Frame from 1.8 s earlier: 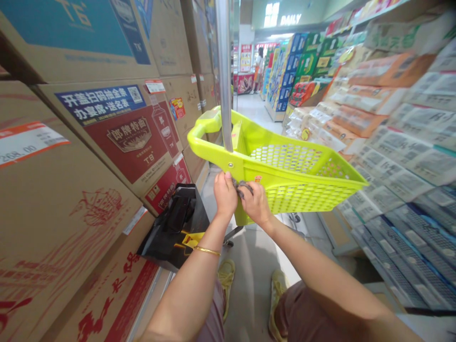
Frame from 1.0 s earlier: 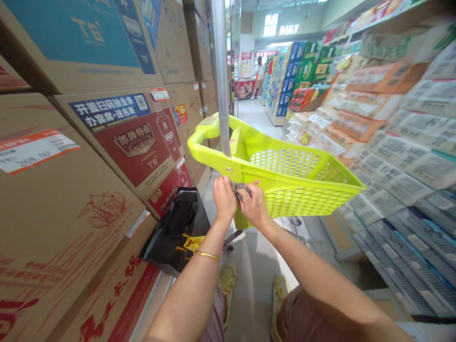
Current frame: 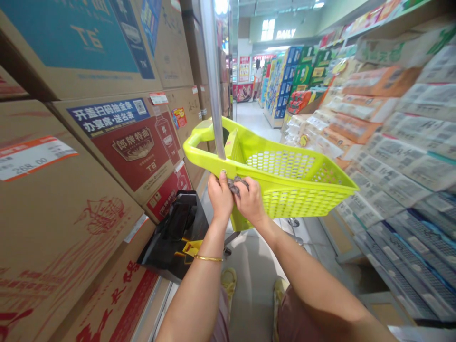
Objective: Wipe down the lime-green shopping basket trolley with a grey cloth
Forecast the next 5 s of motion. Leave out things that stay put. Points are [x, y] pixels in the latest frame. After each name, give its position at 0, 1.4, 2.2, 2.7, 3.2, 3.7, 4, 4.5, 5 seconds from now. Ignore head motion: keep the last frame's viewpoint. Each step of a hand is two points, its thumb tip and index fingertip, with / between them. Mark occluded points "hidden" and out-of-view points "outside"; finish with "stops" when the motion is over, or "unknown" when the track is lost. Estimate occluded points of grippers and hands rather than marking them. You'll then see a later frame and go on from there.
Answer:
grey cloth: [237, 185] [263, 172] [261, 170] [277, 175] [266, 178] [269, 175] [268, 177] [282, 177] [268, 176]
lime-green shopping basket trolley: [269, 175] [275, 175] [285, 180] stops
left hand: [221, 172]/[223, 177] [239, 173]/[245, 161] [256, 172]/[258, 167] [256, 175]/[261, 167] [256, 175]/[260, 168] [259, 176]/[262, 168] [256, 176]/[261, 168] stops
right hand: [235, 191]/[234, 185] [261, 177]/[260, 168] [261, 173]/[259, 164] [276, 177]/[276, 171] [265, 180]/[267, 170] [269, 178]/[270, 169] [269, 179]/[269, 171] [281, 177]/[280, 172] [269, 178]/[269, 170]

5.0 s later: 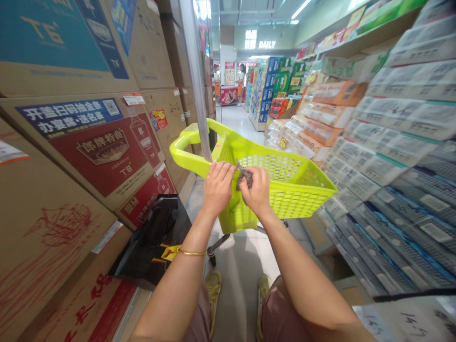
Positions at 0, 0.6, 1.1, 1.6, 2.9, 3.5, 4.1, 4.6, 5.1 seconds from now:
grey cloth: [244, 177] [241, 176] [253, 179] [240, 175] [230, 173] [230, 173] [247, 168] [234, 162] [257, 172]
left hand: [231, 177]/[236, 168] [234, 177]/[237, 169] [232, 178]/[238, 169] [234, 178]/[237, 170] [227, 181]/[226, 167] [229, 178]/[228, 166] [232, 172]/[236, 158] [229, 174]/[233, 165] [229, 176]/[237, 165]

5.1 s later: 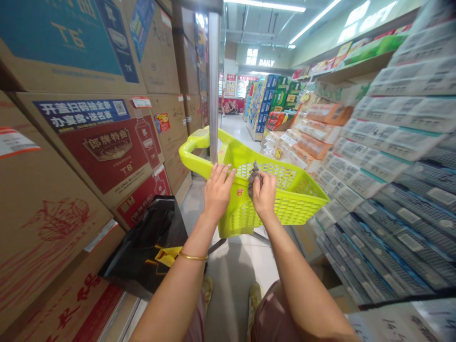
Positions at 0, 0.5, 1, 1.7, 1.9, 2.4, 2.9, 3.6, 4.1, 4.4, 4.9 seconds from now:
grey cloth: [254, 179] [244, 175] [248, 177] [265, 182] [253, 177] [255, 183] [238, 190] [234, 196] [235, 186] [234, 194] [237, 186]
left hand: [229, 180]/[236, 171] [228, 179]/[236, 172] [235, 180]/[239, 175] [231, 180]/[239, 175] [232, 180]/[239, 175] [229, 184]/[238, 174] [226, 198]/[226, 183] [228, 199]/[210, 184] [230, 194]/[211, 183] stops
right hand: [256, 178]/[254, 173] [247, 182]/[244, 174] [249, 181]/[248, 173] [265, 190]/[264, 183] [252, 187]/[251, 178] [256, 192]/[252, 187] [242, 202]/[236, 197] [236, 206]/[232, 200] [239, 193]/[236, 187] [237, 204]/[234, 198] [241, 191]/[238, 186]

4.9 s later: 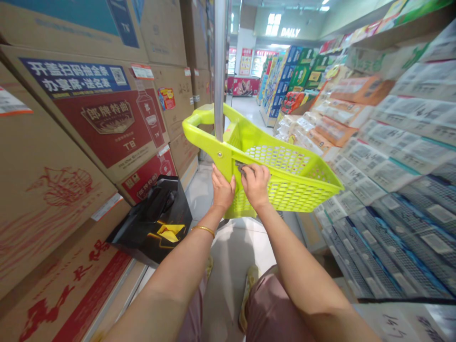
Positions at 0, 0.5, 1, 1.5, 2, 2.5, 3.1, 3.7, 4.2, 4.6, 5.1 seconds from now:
grey cloth: [240, 168] [237, 177] [236, 179] [230, 190] [226, 193] [235, 183] [241, 179] [237, 187] [237, 198] [237, 188] [237, 205]
lime-green shopping basket trolley: [261, 167] [261, 166] [260, 165] [256, 165] [253, 166] [251, 166] [255, 166] [256, 167] [254, 168] stops
left hand: [233, 177]/[213, 165] [232, 176]/[214, 164] [232, 177]/[214, 163] [227, 177]/[208, 162] [223, 177]/[203, 161] [221, 190]/[209, 177] [234, 195]/[235, 188] [233, 194]/[234, 196] [233, 194]/[235, 191] [233, 195]/[233, 197] [232, 195]/[233, 192]
right hand: [244, 174]/[242, 168] [240, 184]/[237, 179] [240, 186]/[238, 181] [233, 196]/[229, 192] [231, 200]/[227, 196] [235, 191]/[234, 185] [241, 182]/[240, 176] [239, 197]/[236, 192] [239, 203]/[235, 199] [240, 194]/[236, 189] [236, 210]/[232, 209]

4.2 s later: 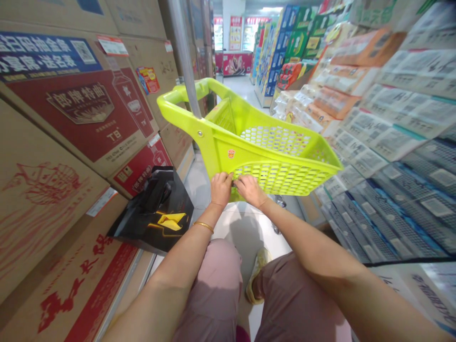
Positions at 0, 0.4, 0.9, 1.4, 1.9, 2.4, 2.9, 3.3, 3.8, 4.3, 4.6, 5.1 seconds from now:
grey cloth: [234, 182] [233, 171] [236, 189] [230, 175] [237, 192] [235, 176] [231, 192] [232, 164] [227, 182] [238, 161] [234, 155] [235, 171]
left hand: [231, 178]/[232, 175] [230, 179]/[231, 181] [229, 179]/[231, 177] [228, 180]/[228, 184] [228, 179]/[230, 177] [226, 180]/[227, 186] [224, 179]/[227, 177] [223, 180]/[227, 180] [221, 182]/[224, 187] [232, 182]/[233, 176] [234, 176]/[234, 177] [232, 176]/[234, 181]
right hand: [237, 187]/[233, 183] [237, 177]/[233, 173] [235, 194]/[231, 194] [236, 181]/[231, 178] [233, 199]/[231, 199] [237, 181]/[231, 176] [231, 198]/[228, 198] [237, 172]/[230, 167] [231, 188]/[225, 185] [242, 166]/[239, 156] [240, 165]/[236, 157] [239, 179]/[234, 173]

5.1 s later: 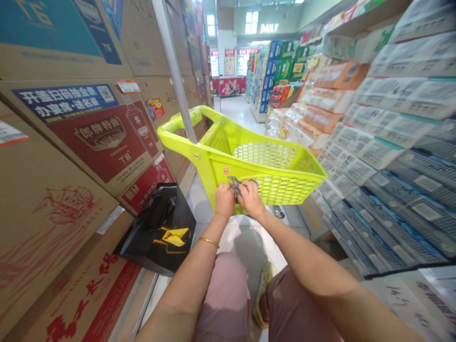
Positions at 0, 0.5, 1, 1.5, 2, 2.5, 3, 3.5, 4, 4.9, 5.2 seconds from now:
grey cloth: [235, 185] [232, 169] [231, 185] [232, 172] [230, 184] [231, 179] [234, 193] [235, 201] [232, 193] [233, 192] [234, 196]
right hand: [239, 192]/[234, 186] [238, 175]/[232, 170] [236, 192]/[230, 187] [236, 178]/[229, 173] [235, 193]/[230, 188] [237, 187]/[232, 183] [237, 198]/[232, 194] [236, 205]/[232, 203] [238, 199]/[232, 196] [238, 196]/[232, 194] [237, 204]/[233, 202]

